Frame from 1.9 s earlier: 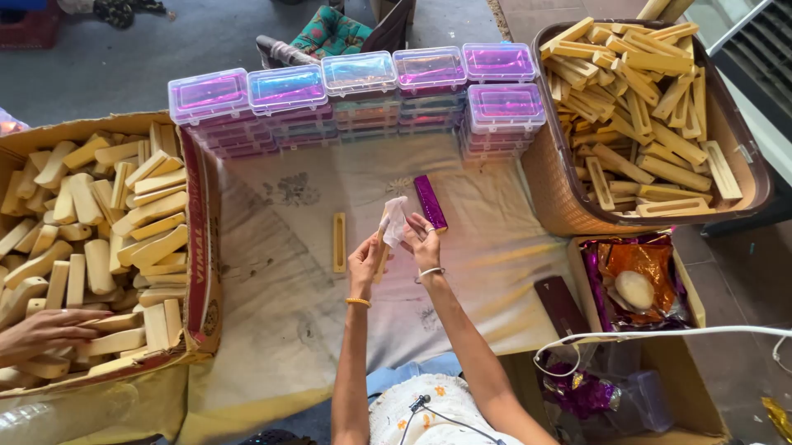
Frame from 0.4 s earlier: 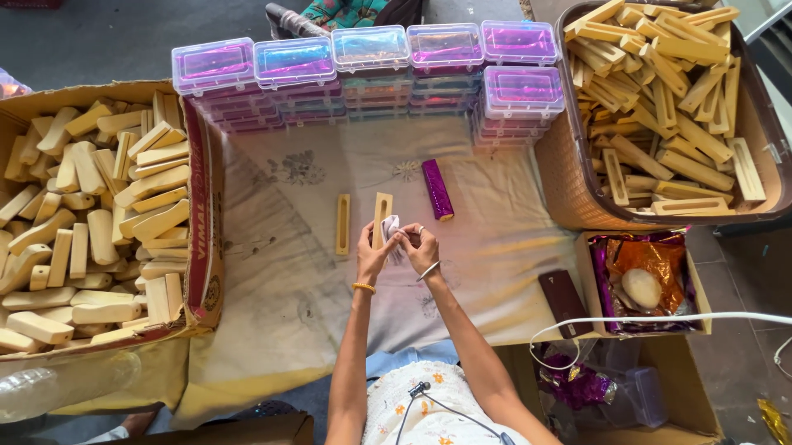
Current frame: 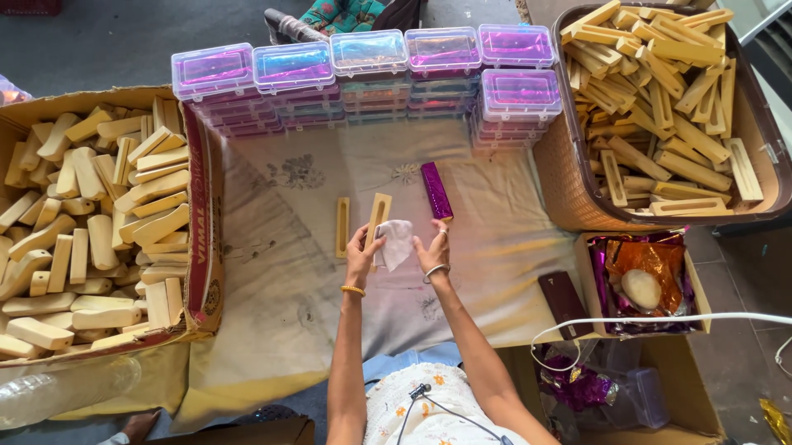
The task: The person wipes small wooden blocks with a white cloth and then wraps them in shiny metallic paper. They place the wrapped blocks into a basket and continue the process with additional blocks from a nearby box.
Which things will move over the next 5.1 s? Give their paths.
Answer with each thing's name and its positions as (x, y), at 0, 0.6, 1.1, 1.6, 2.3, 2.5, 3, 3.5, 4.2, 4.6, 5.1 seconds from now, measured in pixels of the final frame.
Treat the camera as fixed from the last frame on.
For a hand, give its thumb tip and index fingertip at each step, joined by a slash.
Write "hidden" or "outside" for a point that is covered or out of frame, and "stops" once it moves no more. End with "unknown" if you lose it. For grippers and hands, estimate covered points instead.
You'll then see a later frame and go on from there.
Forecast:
slotted wooden block: (376, 221) (373, 223) (380, 230) (361, 228) (352, 224) (351, 228) (384, 232) (394, 243) (382, 234) stops
white cloth: (396, 242) (381, 233) (390, 243) (391, 241) (397, 247) (404, 252) (386, 232) (407, 234) (385, 242) stops
left hand: (383, 238)/(377, 223) (384, 236)/(371, 222) (375, 231)/(375, 231) (383, 233)/(369, 233) (387, 238)/(357, 226) (383, 241)/(357, 230) (368, 229)/(381, 239) (386, 235)/(397, 238) (363, 232)/(378, 234) stops
right hand: (414, 235)/(430, 224) (388, 255)/(390, 247) (382, 253)/(388, 239) (397, 247)/(406, 230) (392, 258)/(392, 252) (404, 253)/(402, 247) (389, 249)/(381, 242) (404, 248)/(415, 237) (377, 262)/(383, 250) stops

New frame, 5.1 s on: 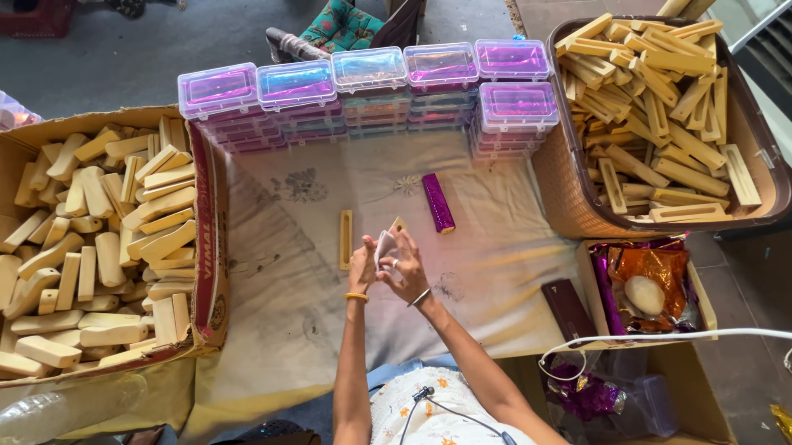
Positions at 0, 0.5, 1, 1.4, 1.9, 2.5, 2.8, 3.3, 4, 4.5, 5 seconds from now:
slotted wooden block: (386, 244) (386, 254) (380, 259) (390, 241) (410, 265) (412, 257) (405, 241) (387, 256) (405, 247) (406, 242) (395, 258)
white cloth: (385, 248) (406, 231) (397, 233) (381, 239) (420, 249) (437, 230) (400, 242) (411, 244) (394, 247) (393, 245) (415, 249)
left hand: (365, 237)/(382, 241) (365, 240)/(389, 244) (355, 238)/(384, 249) (371, 241)/(380, 266) (410, 281)/(409, 258) (399, 263)/(402, 263) (391, 252)/(393, 255) (356, 241)/(364, 236) (362, 242)/(379, 239) (360, 239)/(380, 237) (374, 237)/(385, 230)
right hand: (378, 269)/(382, 257) (397, 246)/(404, 237) (385, 258)/(392, 247) (378, 269)/(375, 245) (423, 240)/(424, 240) (437, 232)/(438, 224) (400, 255)/(397, 239) (404, 251)/(402, 236) (380, 271)/(377, 250) (390, 267)/(380, 248) (422, 237)/(421, 252)

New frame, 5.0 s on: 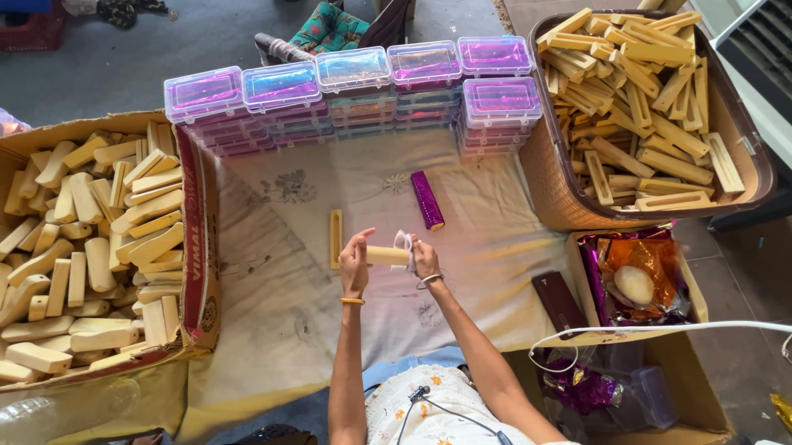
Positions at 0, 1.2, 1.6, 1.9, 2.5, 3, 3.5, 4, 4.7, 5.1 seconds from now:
slotted wooden block: (384, 256) (366, 234) (390, 268) (390, 255) (393, 268) (403, 263) (396, 257) (381, 263) stops
white cloth: (405, 247) (391, 236) (401, 238) (373, 256) (412, 252) (418, 248) (422, 237) (383, 256) (403, 255) (392, 255)
left hand: (361, 235)/(373, 229) (371, 244)/(370, 236) (390, 256)/(397, 265) (384, 262)/(384, 272) (390, 284)/(387, 264) (403, 266)/(395, 258) (372, 254)/(378, 253) (366, 253)/(369, 252) (375, 255)/(373, 246) (382, 250)/(374, 243)
right hand: (411, 235)/(411, 250) (405, 245)/(406, 236) (399, 253)/(394, 238) (380, 275)/(368, 257) (414, 247)/(412, 252) (431, 236)/(427, 245) (421, 238)/(429, 237) (388, 261)/(388, 260) (407, 255)/(408, 254) (388, 269)/(394, 255)

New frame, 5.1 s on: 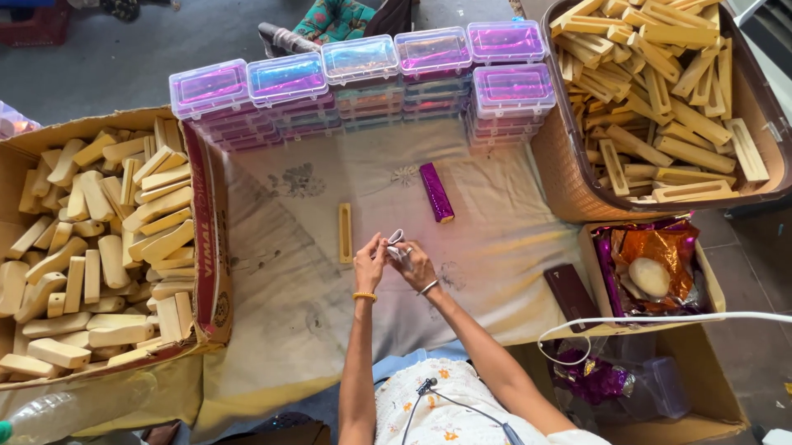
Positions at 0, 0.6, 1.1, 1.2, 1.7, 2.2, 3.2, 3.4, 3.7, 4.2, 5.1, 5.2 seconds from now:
slotted wooden block: (386, 250) (389, 247) (392, 251) (394, 255) (382, 252) (382, 224) (404, 264) (412, 269) (378, 248) (418, 263) (402, 254) (402, 254)
slotted wooden block: (345, 232) (345, 232) (345, 232) (345, 232) (345, 232) (345, 232) (345, 232) (345, 232) (345, 232) (345, 232) (393, 259) (394, 260)
white cloth: (395, 245) (406, 246) (413, 246) (416, 246) (402, 251) (402, 254) (415, 254) (429, 265) (490, 206) (488, 199) stops
left hand: (385, 240)/(377, 233) (376, 238)/(385, 239) (378, 242)/(377, 244) (378, 242)/(379, 247) (365, 234)/(368, 240) (397, 242)/(383, 230) (419, 272)/(396, 271) (417, 273)/(404, 279) (390, 264)/(372, 249) (399, 252)/(404, 254) (373, 272)/(361, 250) (379, 270)/(365, 252)
right hand: (391, 259)/(396, 244) (388, 260)/(406, 234) (397, 266)/(410, 235) (401, 265)/(418, 235) (401, 252)/(401, 248) (408, 239)/(396, 242) (422, 243)/(423, 246) (434, 239)/(423, 259) (470, 230)/(514, 215) (403, 268)/(409, 251) (404, 261)/(395, 245) (401, 261)/(393, 245)

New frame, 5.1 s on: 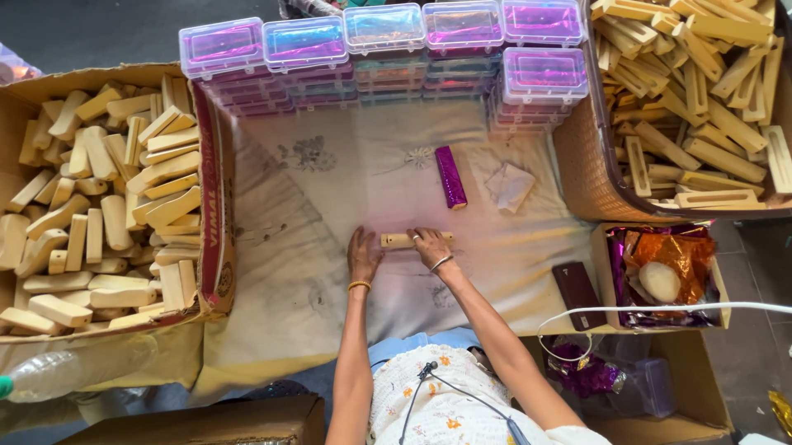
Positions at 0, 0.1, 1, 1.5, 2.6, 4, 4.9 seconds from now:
slotted wooden block: (415, 239) (414, 239) (408, 241) (416, 228) (465, 208) stops
slotted wooden block: (410, 246) (410, 246) (407, 245) (417, 233) (471, 216) stops
orange and silver foil sheet: (668, 262) (668, 262) (668, 262) (668, 262) (668, 262) (683, 265) outside
left hand: (383, 255)/(373, 232) (389, 253)/(377, 233) (395, 252)/(392, 238) (386, 250)/(369, 230) (372, 253)/(360, 241) (619, 291)/(645, 273) (647, 289)/(658, 270)
right hand: (416, 246)/(408, 229) (413, 246)/(406, 228) (415, 249)/(412, 235) (422, 239)/(419, 225) (466, 304)/(471, 296) (697, 264)/(701, 265) outside

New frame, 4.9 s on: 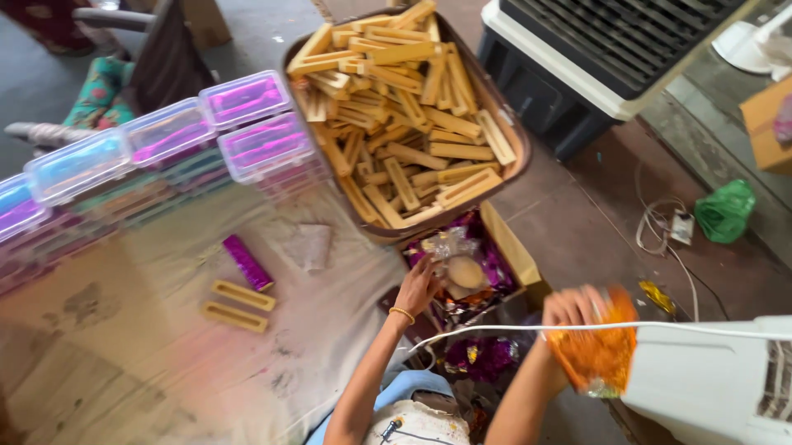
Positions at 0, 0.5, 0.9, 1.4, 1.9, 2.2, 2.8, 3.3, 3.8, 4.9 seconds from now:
slotted wooden block: (244, 295) (244, 295) (244, 295) (244, 295) (244, 295) (240, 283) (266, 282) (265, 289) (237, 299) (245, 295)
orange and silver foil sheet: (594, 344) (344, 416) (202, 298) (241, 315) (242, 355) (249, 357) (238, 366) stops
left hand: (441, 280)/(442, 259) (327, 292)/(329, 283) (216, 329)/(229, 319) (225, 339)/(208, 339) (255, 328)/(257, 313) (274, 345)/(248, 319) (257, 343)/(229, 325) (254, 340)/(227, 322) (259, 340)/(232, 322) (260, 347)/(231, 332)
right hand: (612, 308)/(608, 318) (342, 370)/(335, 378) (247, 296)/(240, 292) (264, 349)/(255, 345) (253, 379)/(255, 368) (272, 292)/(274, 281) (299, 292)/(302, 282) (297, 300)/(300, 284) (277, 309)/(278, 292) (278, 305)/(287, 295)

